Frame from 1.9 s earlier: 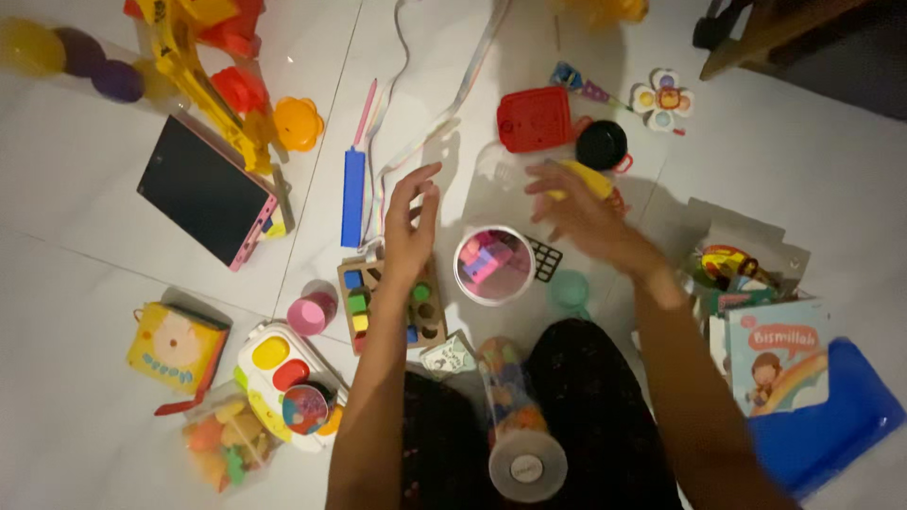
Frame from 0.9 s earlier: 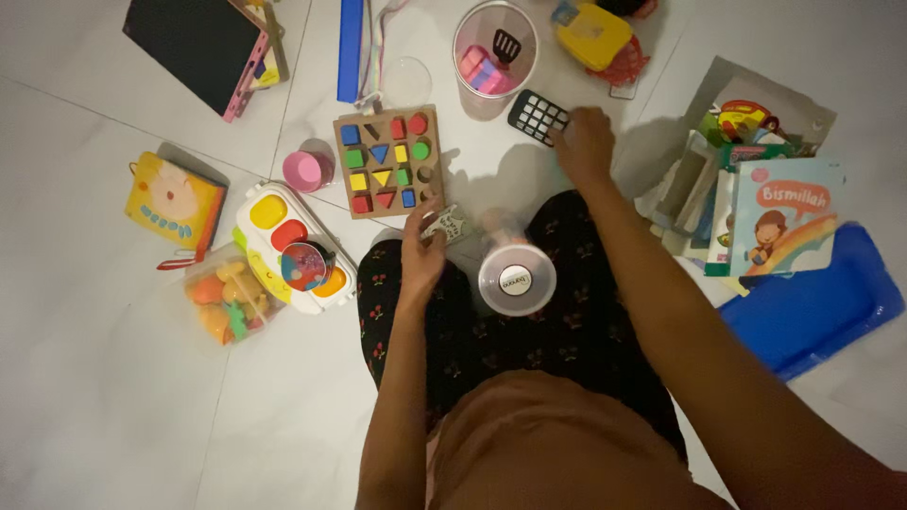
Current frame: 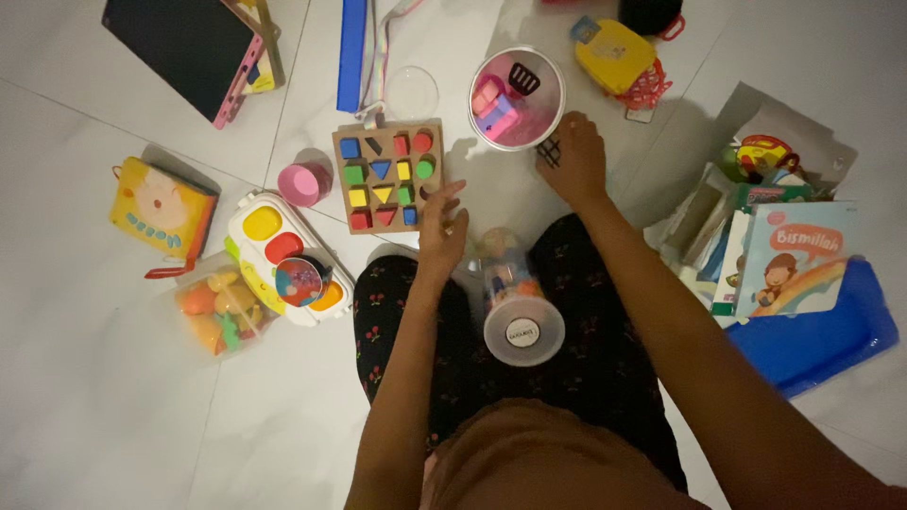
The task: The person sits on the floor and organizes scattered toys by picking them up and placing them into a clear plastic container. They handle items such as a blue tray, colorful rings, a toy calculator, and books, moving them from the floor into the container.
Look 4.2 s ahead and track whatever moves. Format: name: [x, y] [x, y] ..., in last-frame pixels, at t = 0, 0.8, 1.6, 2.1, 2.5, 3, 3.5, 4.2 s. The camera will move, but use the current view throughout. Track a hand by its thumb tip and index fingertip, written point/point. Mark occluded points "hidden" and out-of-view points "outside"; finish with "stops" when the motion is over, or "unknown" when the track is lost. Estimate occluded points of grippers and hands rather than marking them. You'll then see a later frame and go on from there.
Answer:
black toy grill grid: [550, 149] hidden [645, 127] [616, 159] [617, 187] [530, 202] [448, 217] [300, 287]
black toy pot with red handles: [651, 13] [658, 4] [602, 96] [584, 126] [582, 168] [566, 184] [430, 216] [300, 284]
small green toy piece: hidden hidden [695, 8] [695, 8] [660, 7] [584, 4] [517, 82] hidden
left hand: [465, 216]/[460, 185] [491, 205]/[491, 176] [592, 116]/[566, 72] [580, 152]/[562, 110] [567, 186]/[559, 145] [552, 204]/[544, 160] [432, 231]/[426, 199] [321, 289]/[314, 267]
right hand: [539, 156]/[553, 118] [636, 32]/[682, 3] [592, 148]/[610, 101] [664, 84]/[637, 94] [660, 33]/[661, 16] [592, 26]/outside [531, 92]/[526, 75] [367, 200]/[354, 178]

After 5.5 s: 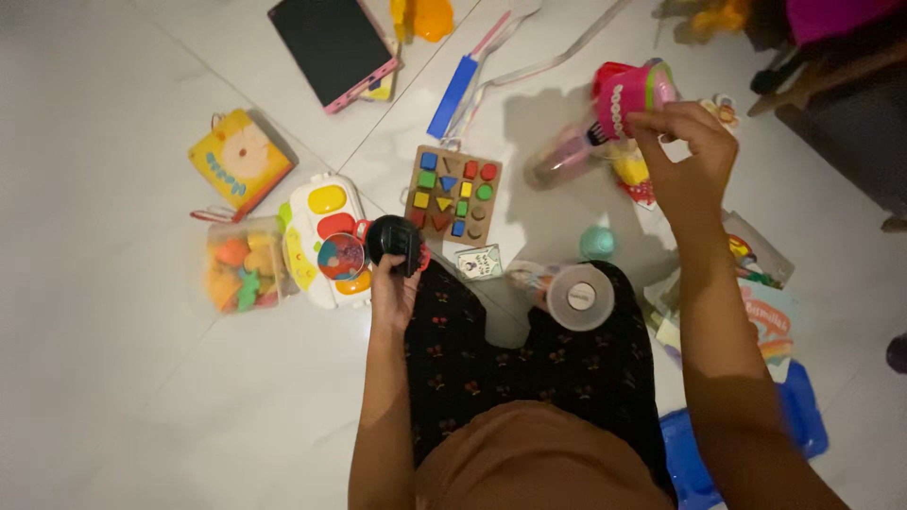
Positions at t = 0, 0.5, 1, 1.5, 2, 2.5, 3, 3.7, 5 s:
black toy grill grid: [401, 244] [384, 232] [510, 199] [570, 200] [510, 202] [485, 236] [445, 223] [478, 260] [489, 227]
black toy pot with red handles: [393, 244] [379, 234] [496, 196] [518, 196] [492, 215] [467, 232] [426, 222] [471, 245] [489, 211]
pink toy cup: [632, 102] [623, 129] [616, 120] stops
small white picture card: [665, 202] [665, 202] [665, 202] [665, 202] [665, 202] [665, 202] [665, 202] [665, 202] [668, 246]
left hand: [399, 256]/[402, 241] [404, 271]/[410, 252] [529, 260]/[513, 216] [520, 257]/[500, 210] [492, 273]/[474, 228] [469, 279]/[450, 250] [455, 253]/[431, 239] [532, 241]/[506, 224] [547, 222]/[533, 192]
right hand: [628, 128]/[629, 115] [652, 161]/[647, 156] [604, 326]/[625, 249] [567, 296]/[586, 254] [510, 262]/[519, 234] [504, 268]/[501, 230] [691, 218]/[688, 207] [609, 235]/[612, 232] [662, 252]/[679, 246]

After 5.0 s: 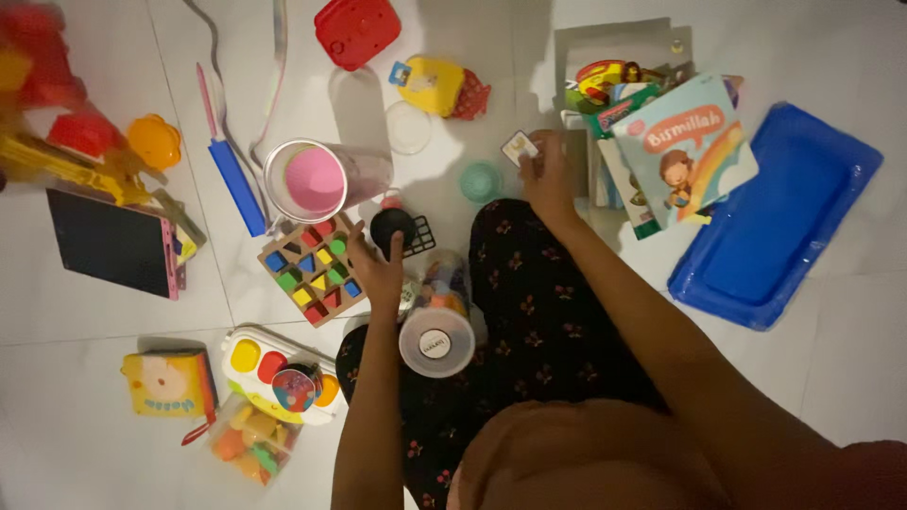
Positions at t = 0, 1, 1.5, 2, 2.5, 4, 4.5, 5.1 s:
small white picture card: [520, 149] outside hidden hidden hidden hidden hidden hidden
clear lidded tube of colorful toys: [438, 320] [438, 320] [438, 320] [438, 320] [438, 320] [438, 320] [438, 320] [425, 250]
left hand: [398, 235]/[362, 223] outside unknown
right hand: [523, 154]/[533, 135] outside unknown

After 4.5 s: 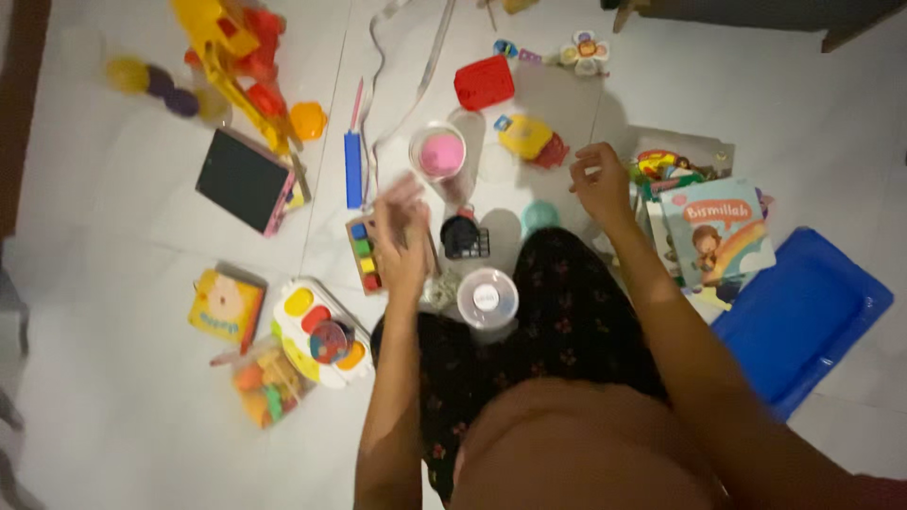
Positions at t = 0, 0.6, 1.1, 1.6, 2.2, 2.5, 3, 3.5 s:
clear lidded tube of colorful toys: [488, 302] [457, 254] [322, 235] [286, 283] [291, 234] [283, 212] [328, 150] [326, 150]
clear round plastic lid: hidden hidden hidden hidden [394, 196] [369, 181] [398, 126] [385, 150]
left hand: [432, 205]/[408, 177] [481, 272]/[423, 236] [340, 237]/[255, 245] [281, 274]/[221, 301] [296, 223]/[236, 241] [292, 202]/[233, 221] [352, 149]/[292, 138] [353, 176]/[316, 174]
right hand: [572, 166]/[580, 153] [524, 205]/[525, 191] [482, 211]/[478, 207] [413, 214]/[410, 212] [393, 212]/[396, 178] [377, 181]/[376, 175] [405, 112]/[395, 96] [392, 137]/[376, 123]

